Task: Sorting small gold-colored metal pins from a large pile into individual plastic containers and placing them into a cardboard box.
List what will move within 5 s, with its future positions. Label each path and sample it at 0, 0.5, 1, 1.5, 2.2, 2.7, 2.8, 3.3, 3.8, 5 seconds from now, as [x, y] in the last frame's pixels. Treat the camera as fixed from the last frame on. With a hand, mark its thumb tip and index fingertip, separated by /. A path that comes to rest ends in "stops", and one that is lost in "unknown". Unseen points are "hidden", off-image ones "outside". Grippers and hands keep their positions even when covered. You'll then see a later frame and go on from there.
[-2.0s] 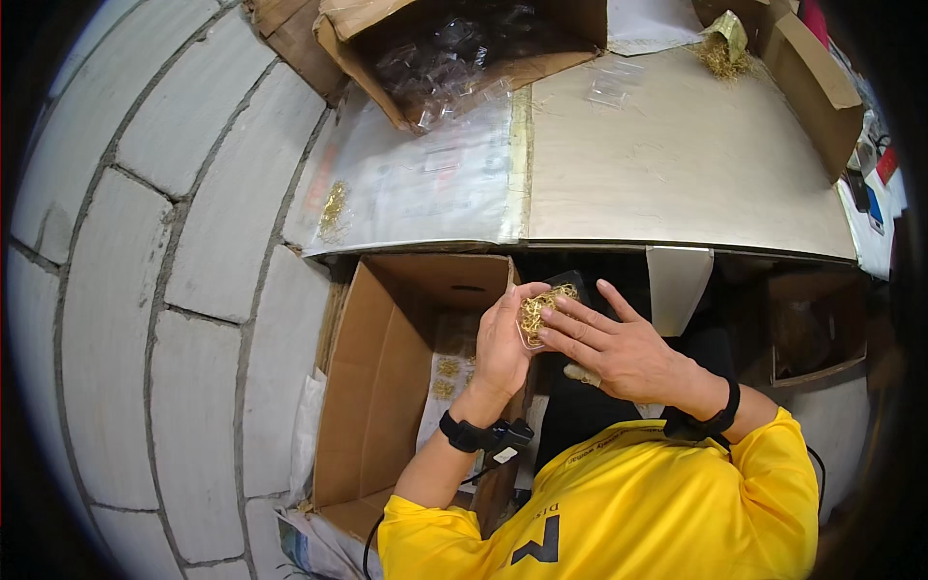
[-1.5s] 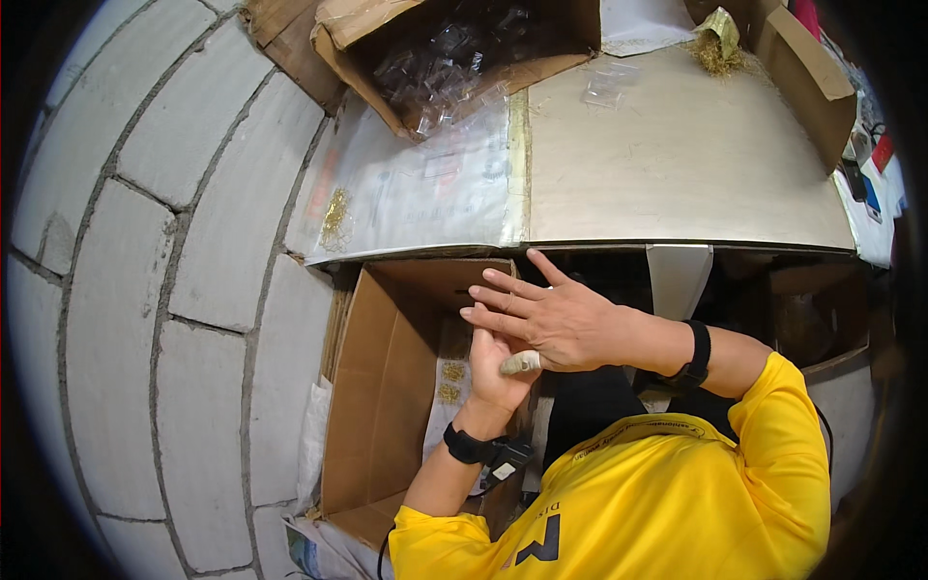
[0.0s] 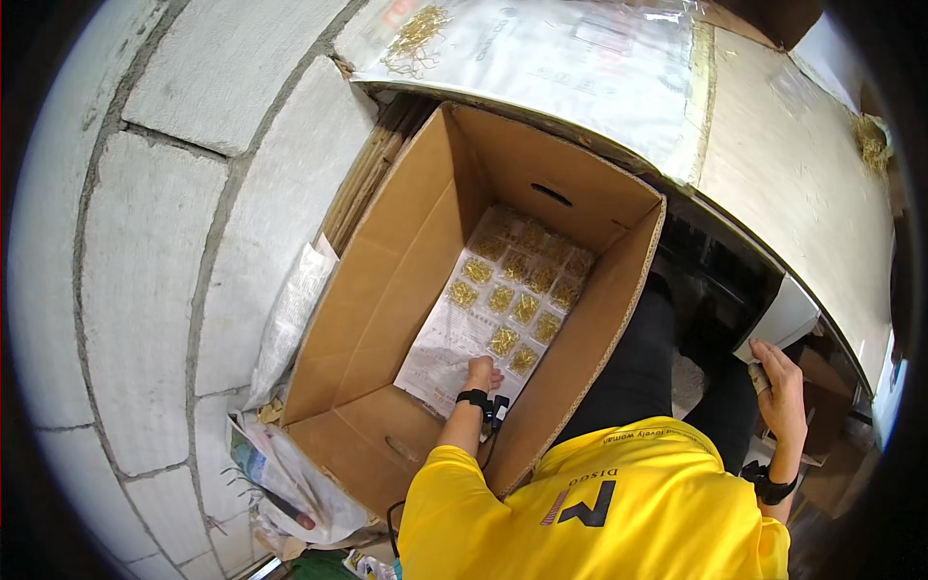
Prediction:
empty clear plastic container: [790, 90] [790, 90] [790, 90] [790, 90] [790, 90] [800, 86] [785, 82] [725, 82] stops
gold-wrapped holder with clump of gold pins: [871, 142] [871, 142] [871, 142] [871, 142] [871, 142] [871, 142] [871, 142] [867, 152] [850, 170] [875, 190]
left hand: [487, 357]/[488, 360] [466, 329]/[471, 330] unknown
right hand: [763, 374]/[752, 346] [751, 371]/[753, 350] [749, 373]/[755, 346] [739, 437]/[746, 421] [827, 450]/[833, 438] unknown

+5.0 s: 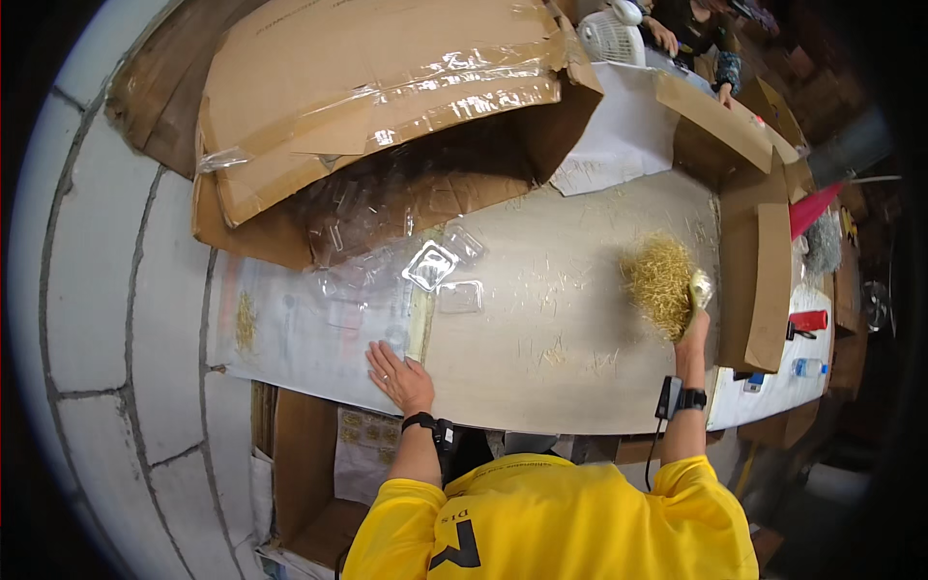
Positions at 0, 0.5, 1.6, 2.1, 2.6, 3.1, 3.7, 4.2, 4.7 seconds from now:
gold-wrapped holder with clump of gold pins: [667, 286] [653, 299] [672, 285] [665, 288] [654, 286] [655, 293] [649, 292] [615, 297] [624, 296]
right hand: [690, 285]/[678, 280] [666, 314]/[654, 308] [704, 291]/[697, 284] [699, 280]/[692, 278] [688, 286]/[681, 285] [689, 292]/[685, 290] [684, 299]/[676, 296] [639, 306]/[628, 298] [635, 314]/[620, 310]

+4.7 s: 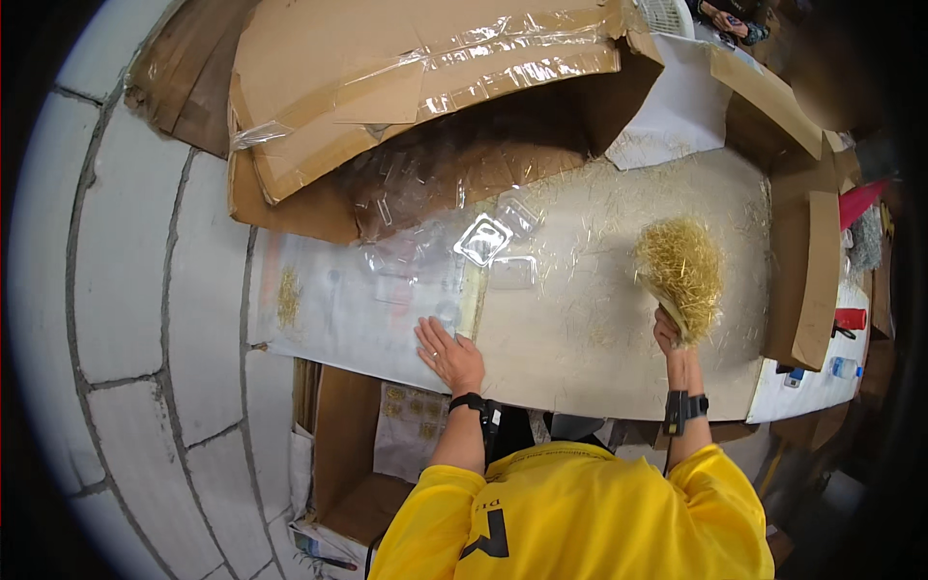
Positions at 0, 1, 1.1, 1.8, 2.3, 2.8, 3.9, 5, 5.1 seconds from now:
gold-wrapped holder with clump of gold pins: [680, 277] [681, 314] [682, 314] [728, 288] [758, 261] [745, 254] [728, 282] [739, 306] [727, 299]
right hand: [690, 296]/[675, 291] [706, 258]/[689, 255] [707, 265]/[692, 264] [751, 289]/[749, 286] [783, 259]/[778, 255] [772, 264]/[768, 259] [754, 273]/[750, 270] [741, 319]/[729, 310] [739, 321]/[728, 312]

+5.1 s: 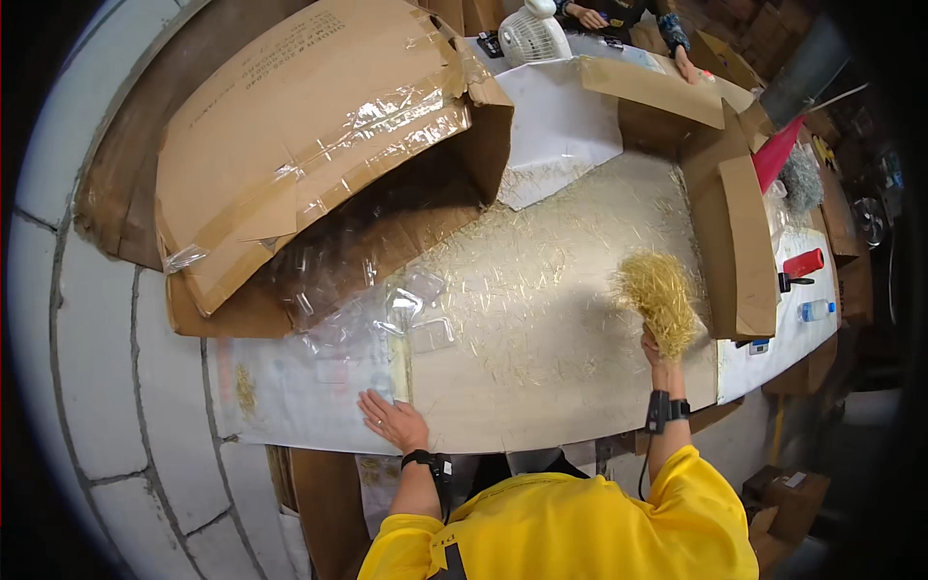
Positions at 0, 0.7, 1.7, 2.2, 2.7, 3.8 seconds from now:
gold-wrapped holder with clump of gold pins: [657, 300] [619, 283] [621, 306] [662, 298] [660, 270] [653, 299]
right hand: [676, 317]/[661, 312] [658, 344]/[649, 330] [632, 270]/[615, 264] [686, 298]/[677, 288] [693, 268]/[691, 264] [683, 284]/[681, 280]

